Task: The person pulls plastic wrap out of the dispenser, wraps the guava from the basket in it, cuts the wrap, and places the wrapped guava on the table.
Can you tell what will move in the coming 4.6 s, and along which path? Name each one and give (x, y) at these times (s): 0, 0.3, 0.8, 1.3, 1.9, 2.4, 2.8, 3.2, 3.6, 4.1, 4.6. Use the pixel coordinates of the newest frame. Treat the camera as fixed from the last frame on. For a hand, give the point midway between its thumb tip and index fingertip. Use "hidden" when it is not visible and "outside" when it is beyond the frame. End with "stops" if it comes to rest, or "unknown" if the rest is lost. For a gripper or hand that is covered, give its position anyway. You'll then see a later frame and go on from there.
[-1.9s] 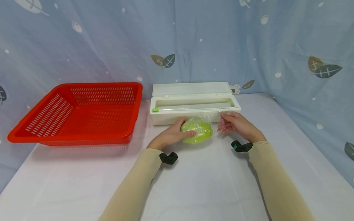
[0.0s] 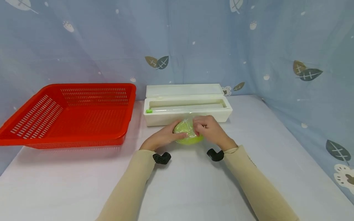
right hand: (198, 130) (193, 120) (187, 125) (186, 126) (185, 120) (183, 125) (188, 117) (186, 121) (185, 126) (188, 123) (190, 119)

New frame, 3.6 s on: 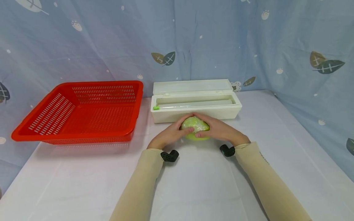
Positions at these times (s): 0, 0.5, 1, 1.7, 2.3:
right hand: (192, 124) (194, 120) (197, 116) (196, 126) (198, 127)

